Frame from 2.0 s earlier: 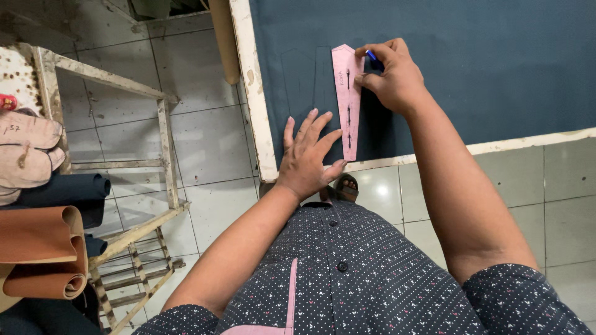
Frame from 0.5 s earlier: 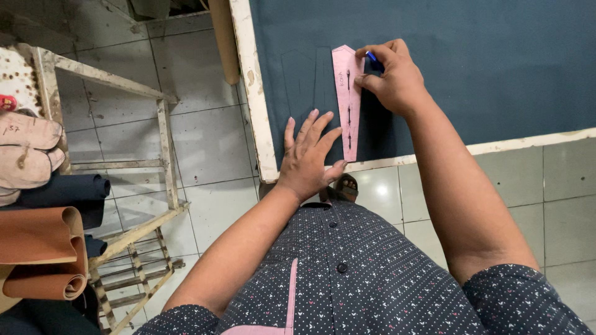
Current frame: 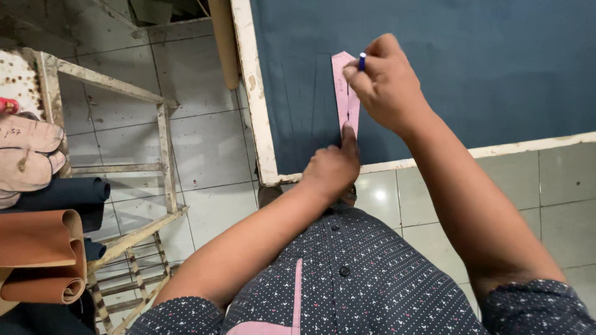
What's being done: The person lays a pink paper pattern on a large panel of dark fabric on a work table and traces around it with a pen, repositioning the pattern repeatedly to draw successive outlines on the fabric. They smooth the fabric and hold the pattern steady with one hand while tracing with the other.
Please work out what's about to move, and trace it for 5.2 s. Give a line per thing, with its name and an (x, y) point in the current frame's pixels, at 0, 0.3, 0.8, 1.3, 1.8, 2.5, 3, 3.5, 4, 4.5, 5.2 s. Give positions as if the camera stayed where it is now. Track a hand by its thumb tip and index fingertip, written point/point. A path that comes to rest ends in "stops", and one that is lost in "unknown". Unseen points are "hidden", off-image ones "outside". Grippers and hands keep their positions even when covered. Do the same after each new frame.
blue pen: (361, 63) (348, 99) (342, 49) (359, 33) (388, 59) (380, 177) (366, 175) (383, 106) (368, 96) (369, 120) (371, 157)
left hand: (354, 154)/(346, 129) (354, 151)/(345, 128) (348, 149)/(350, 138) (346, 148)/(351, 140) (344, 148)/(349, 141) (341, 152)/(346, 118) (333, 120)/(343, 118) (343, 132)/(343, 109) (340, 140)/(338, 111) (341, 139)/(339, 109) (341, 144)/(339, 108)
right hand: (346, 70)/(349, 70) (336, 110)/(347, 111) (328, 54)/(335, 53) (344, 29)/(350, 28) (379, 59)/(384, 57) (374, 182)/(376, 174) (358, 179)/(360, 170) (374, 106)/(378, 100) (360, 94)/(365, 90) (362, 121)/(366, 117) (366, 152)/(370, 151)

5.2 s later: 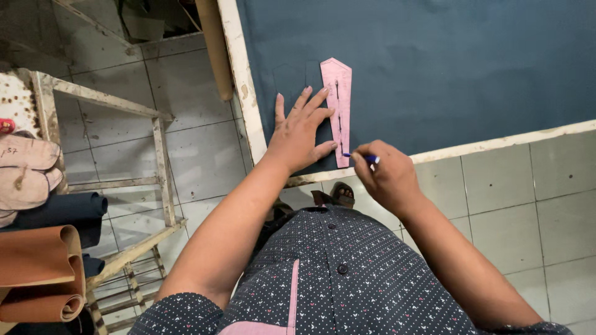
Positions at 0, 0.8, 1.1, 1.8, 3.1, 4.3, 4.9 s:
pink paper pattern: (339, 111) (380, 112) (365, 108) stops
blue pen: (363, 157) (410, 96) (390, 94) (381, 101) (389, 132) (389, 133) (372, 99)
left hand: (334, 147)/(330, 112) (329, 137)/(327, 96) (350, 145)/(355, 104) (350, 144)/(355, 106) (349, 144)/(354, 108) (352, 154)/(356, 118) (355, 151)/(356, 127)
right hand: (358, 153)/(362, 152) (386, 102)/(386, 96) (366, 97)/(376, 86) (365, 104)/(373, 91) (377, 139)/(375, 120) (377, 142)/(375, 123) (363, 99)/(369, 97)

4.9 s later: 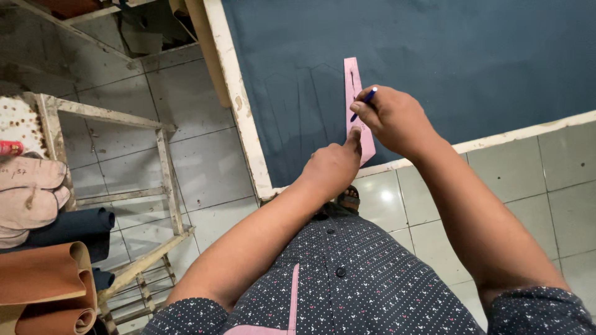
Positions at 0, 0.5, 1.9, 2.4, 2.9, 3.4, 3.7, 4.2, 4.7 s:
blue pen: (364, 103) (360, 55) (390, 175) (371, 177) (385, 147) (384, 111) (377, 104) (377, 76) (398, 72)
left hand: (352, 155)/(352, 131) (347, 153)/(350, 140) (346, 150)/(354, 118) (346, 136)/(353, 123) (350, 149)/(348, 122) (350, 149)/(348, 122) (350, 149)/(348, 122) (351, 149)/(348, 122) (350, 148)/(348, 115)
right hand: (355, 105)/(361, 102) (347, 55)/(355, 53) (382, 176)/(385, 170) (365, 179)/(368, 171) (376, 149)/(380, 144) (374, 112)/(379, 107) (369, 106)/(374, 100) (373, 78)/(375, 72) (382, 80)/(382, 82)

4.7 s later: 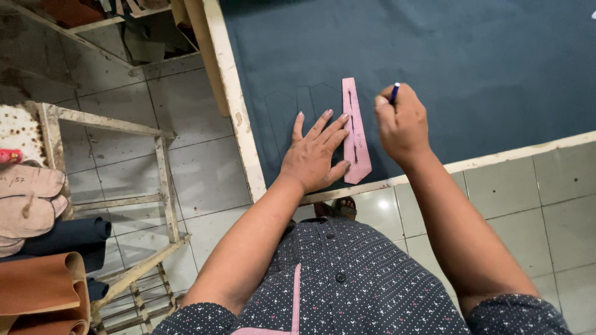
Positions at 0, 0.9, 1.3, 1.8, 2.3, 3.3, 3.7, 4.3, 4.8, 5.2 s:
pink paper pattern: (354, 131) (384, 119) (375, 117) (373, 120) stops
blue pen: (394, 94) (412, 109) (401, 110) (398, 114) (397, 116) (395, 120) (400, 127) (399, 130) (394, 126) (384, 122)
left hand: (347, 165)/(346, 133) (343, 158)/(338, 123) (344, 156)/(341, 123) (366, 153)/(364, 118) (370, 156)/(364, 118) (370, 155)/(363, 117) (370, 156)/(364, 117) (373, 162)/(370, 123) (374, 164)/(372, 126) (383, 158)/(376, 137)
right hand: (378, 101)/(378, 102) (390, 122)/(400, 108) (380, 127)/(388, 117) (377, 130)/(387, 120) (377, 133)/(388, 123) (381, 132)/(386, 119) (386, 139)/(385, 119) (386, 139)/(386, 119) (388, 136)/(387, 122) (375, 124)/(382, 122)

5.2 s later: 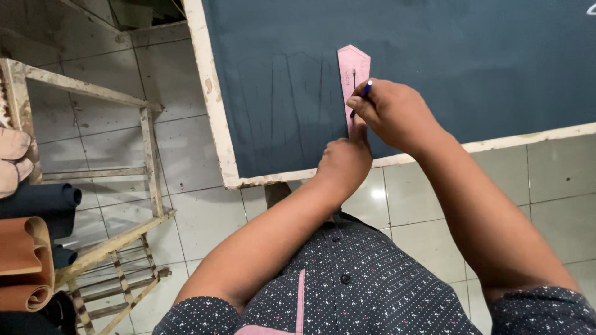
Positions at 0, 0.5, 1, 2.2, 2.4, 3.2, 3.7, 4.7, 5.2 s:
blue pen: (362, 98) (354, 52) (368, 28) (390, 169) (388, 171) (385, 116) (378, 85) (376, 116) (380, 141)
left hand: (363, 139)/(358, 117) (356, 142)/(356, 124) (356, 138)/(356, 128) (351, 143)/(357, 113) (351, 145)/(353, 113) (348, 133)/(351, 106) stops
right hand: (352, 100)/(361, 98) (341, 55)/(348, 54) (353, 23)/(359, 23) (382, 171)/(386, 164) (379, 174)/(382, 167) (378, 118)/(381, 109) (371, 88)/(375, 78) (370, 117)/(374, 112) (373, 142)/(376, 136)

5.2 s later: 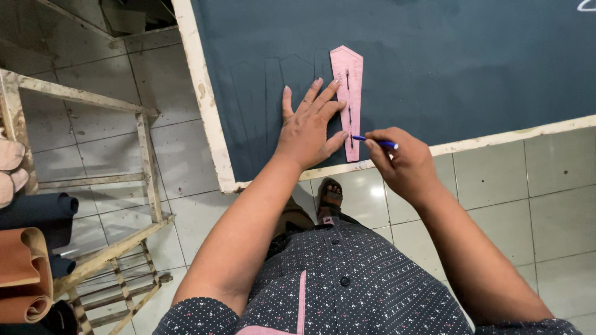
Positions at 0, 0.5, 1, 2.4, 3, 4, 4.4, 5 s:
pink paper pattern: (349, 101) (349, 102) (375, 118) (372, 100) stops
blue pen: (375, 141) (384, 114) (427, 91) (396, 91) (396, 91) (398, 92) (395, 94) (417, 66)
left hand: (345, 134)/(343, 108) (343, 135)/(338, 95) (336, 129)/(334, 93) (358, 129)/(360, 95) (358, 128)/(362, 95) (361, 134)/(366, 99) (360, 133)/(365, 99) (366, 131)/(366, 108)
right hand: (368, 142)/(371, 137) (375, 116)/(369, 111) (404, 99)/(396, 99) (378, 108)/(387, 100) (378, 110)/(388, 103) (379, 108)/(386, 97) (379, 109)/(386, 97) (397, 76)/(398, 75)

